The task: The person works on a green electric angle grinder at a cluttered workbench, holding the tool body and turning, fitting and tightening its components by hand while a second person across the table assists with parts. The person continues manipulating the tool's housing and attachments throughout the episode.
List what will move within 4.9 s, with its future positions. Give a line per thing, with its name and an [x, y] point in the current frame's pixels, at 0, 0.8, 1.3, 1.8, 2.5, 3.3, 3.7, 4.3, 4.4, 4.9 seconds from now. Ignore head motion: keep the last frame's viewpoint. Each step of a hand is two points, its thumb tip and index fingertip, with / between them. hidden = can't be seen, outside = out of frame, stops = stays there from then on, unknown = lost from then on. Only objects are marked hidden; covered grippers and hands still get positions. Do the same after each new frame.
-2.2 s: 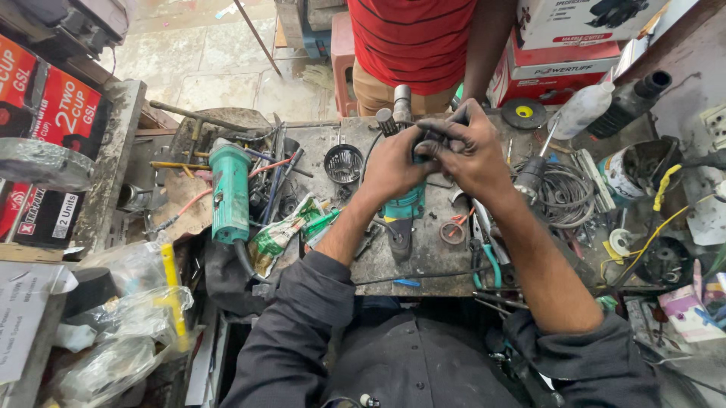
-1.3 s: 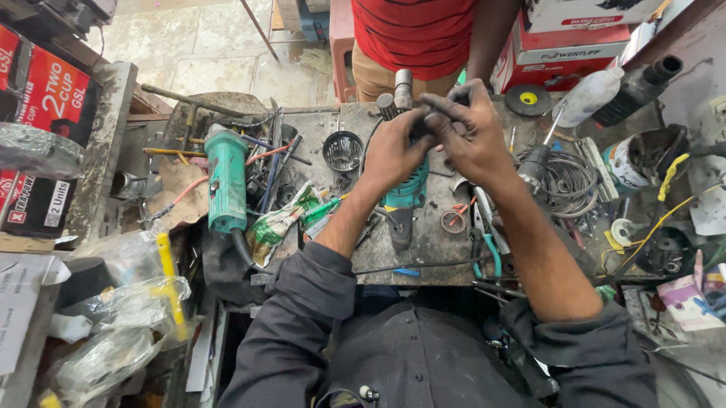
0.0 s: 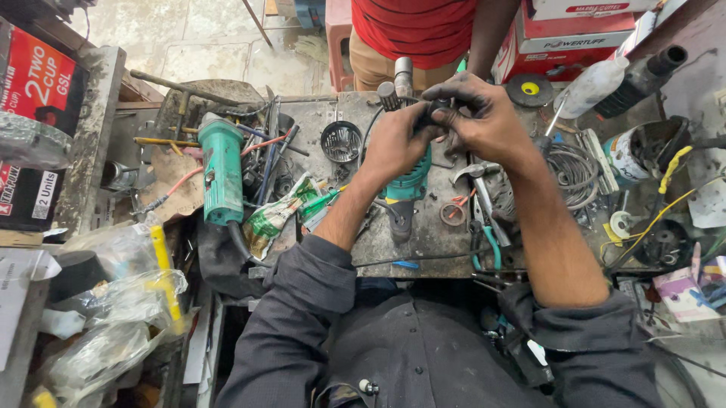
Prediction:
black-handled screwdriver: [437, 110] [434, 109] [439, 107] [440, 112] [433, 114] [435, 110] [432, 106] [441, 96] [473, 86] [435, 228]
left hand: [438, 131]/[435, 116] [440, 134]/[422, 127] [427, 135]/[426, 122] [440, 138]/[431, 128] [444, 139]/[422, 134] [442, 136]/[427, 116] [445, 134]/[428, 110] [449, 139]/[427, 93] [449, 137]/[426, 89] [433, 127]/[424, 102]
right hand: [436, 116]/[430, 95] [436, 122]/[426, 104] [425, 116]/[436, 95] [443, 123]/[430, 108] [442, 115]/[421, 108] [432, 113]/[427, 98] [432, 104]/[431, 90] [436, 98]/[442, 87] [467, 77]/[479, 71] [431, 249]/[441, 233]

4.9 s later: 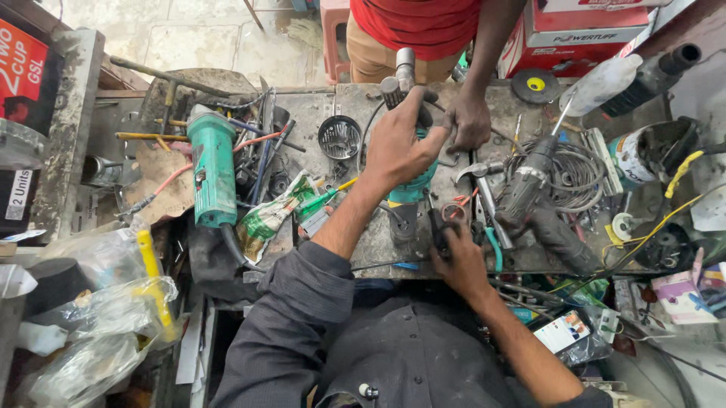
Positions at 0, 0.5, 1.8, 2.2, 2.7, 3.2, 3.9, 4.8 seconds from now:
green power tool with side handle: [408, 185] [409, 179] [398, 176] [397, 176] [394, 174] [390, 175] [402, 183] [404, 186]
metal hex key: [447, 164] [442, 151] [423, 139] [424, 137] [413, 137] [422, 139] [437, 143] hidden
left hand: [440, 126]/[430, 99] [432, 121]/[422, 95] [412, 129]/[400, 122] [418, 133]/[403, 126] [405, 130]/[395, 120] [408, 142]/[391, 123] [437, 152]/[413, 132] [439, 155]/[416, 137]
right hand: [431, 248]/[442, 232] [440, 156]/[441, 158] [433, 148]/[419, 140] [438, 151]/[418, 136] [437, 150]/[409, 139] [425, 151]/[423, 143] [447, 148]/[444, 138] [448, 160]/[437, 154]

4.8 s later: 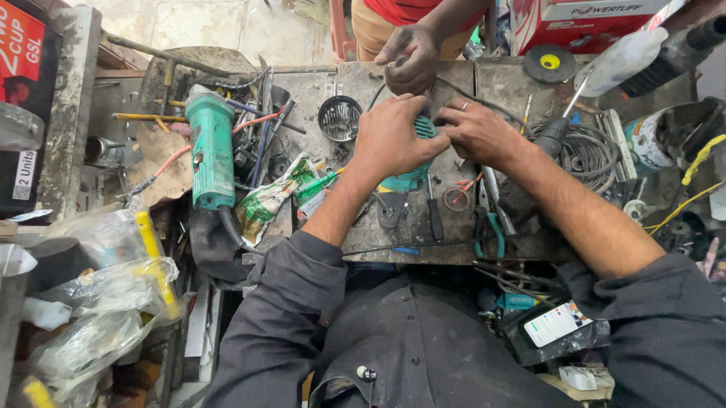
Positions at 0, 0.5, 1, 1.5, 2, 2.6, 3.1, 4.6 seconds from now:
left hand: [443, 138]/[420, 119] [443, 139]/[418, 122] [444, 138]/[419, 121] [446, 140]/[421, 115] [444, 161]/[435, 136] [444, 154]/[436, 124] [445, 158]/[438, 128] [436, 153]/[432, 127]
right hand: [455, 143]/[443, 136] [451, 146]/[433, 130] [452, 144]/[440, 135] [451, 150]/[445, 142] [452, 155]/[447, 147] [437, 167]/[444, 152] [472, 104]/[422, 114] [452, 154]/[455, 151]

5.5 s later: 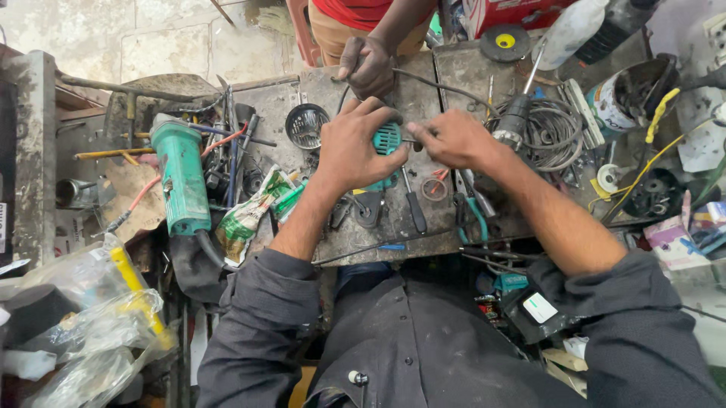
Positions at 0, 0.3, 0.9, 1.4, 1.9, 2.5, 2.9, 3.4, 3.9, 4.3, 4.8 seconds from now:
metal hex key: [411, 142] [422, 145] hidden hidden [429, 140] [420, 167] [417, 166] [413, 175] [409, 183] [414, 192] [399, 193]
left hand: [405, 149]/[394, 122] [407, 160]/[396, 124] [412, 158]/[398, 128] [412, 165]/[400, 129] [413, 150]/[398, 116] [411, 145]/[397, 114] [410, 145]/[397, 113] [411, 145]/[398, 113] [412, 145]/[397, 115] [414, 150]/[398, 117] [412, 151]/[397, 115]
right hand: [414, 133]/[427, 140] [399, 97]/[374, 126] [420, 107]/[385, 131] [435, 120]/[394, 135] [426, 136]/[429, 135] [438, 174]/[438, 168] [434, 177]/[429, 163] [441, 169]/[425, 154] [414, 198]/[421, 195] [428, 214]/[418, 163] [396, 216]/[415, 170]

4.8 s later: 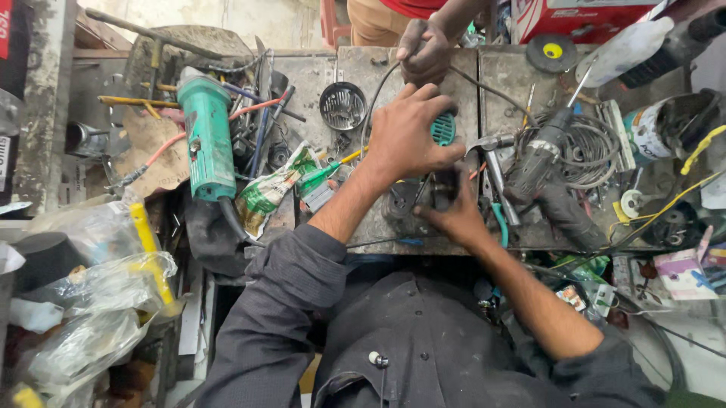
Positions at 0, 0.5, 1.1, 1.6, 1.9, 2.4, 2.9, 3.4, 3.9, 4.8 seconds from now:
metal hex key: [423, 189] [444, 179] [449, 176] [449, 164] [453, 160] [457, 174] [461, 185] [450, 208] [448, 205] [412, 204]
left hand: [458, 148]/[448, 109] [458, 143]/[447, 108] [457, 142]/[446, 107] [458, 142]/[449, 108] [459, 142]/[448, 110] [465, 145]/[452, 113] [451, 163]/[456, 121] [461, 171]/[459, 122] [454, 162]/[460, 119] [454, 163]/[461, 123]
right hand: [418, 212]/[442, 169] [434, 205]/[435, 199] [466, 177]/[467, 180] [464, 166]/[463, 161] [463, 166]/[461, 155] [449, 183]/[461, 187] [482, 200]/[470, 195] [458, 226]/[442, 210] [456, 213]/[445, 139] [416, 217]/[433, 159]

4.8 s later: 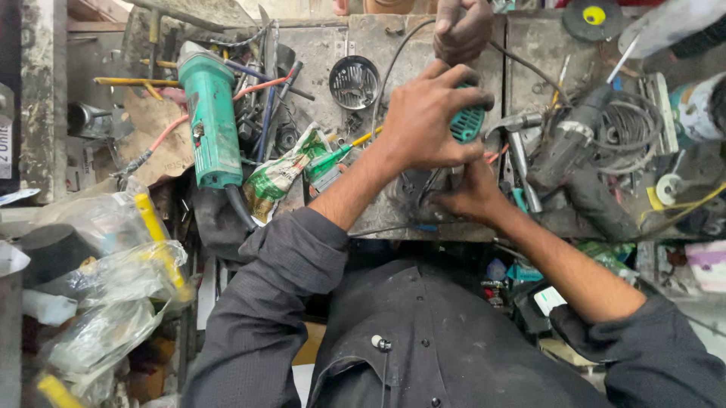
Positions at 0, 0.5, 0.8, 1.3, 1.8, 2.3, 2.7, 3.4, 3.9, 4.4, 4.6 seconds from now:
metal hex key: [428, 187] [451, 164] [453, 162] [466, 153] [465, 144] [467, 152] [469, 158] [463, 163] stops
right hand: [432, 201]/[452, 139] [447, 180]/[446, 184] [453, 171]/[453, 184] [481, 169]/[482, 164] [482, 161]/[478, 146] [483, 163]/[482, 144] [470, 154]/[478, 149] [467, 159]/[479, 166] [467, 166]/[481, 157] [469, 165]/[475, 164] [467, 164]/[477, 158]

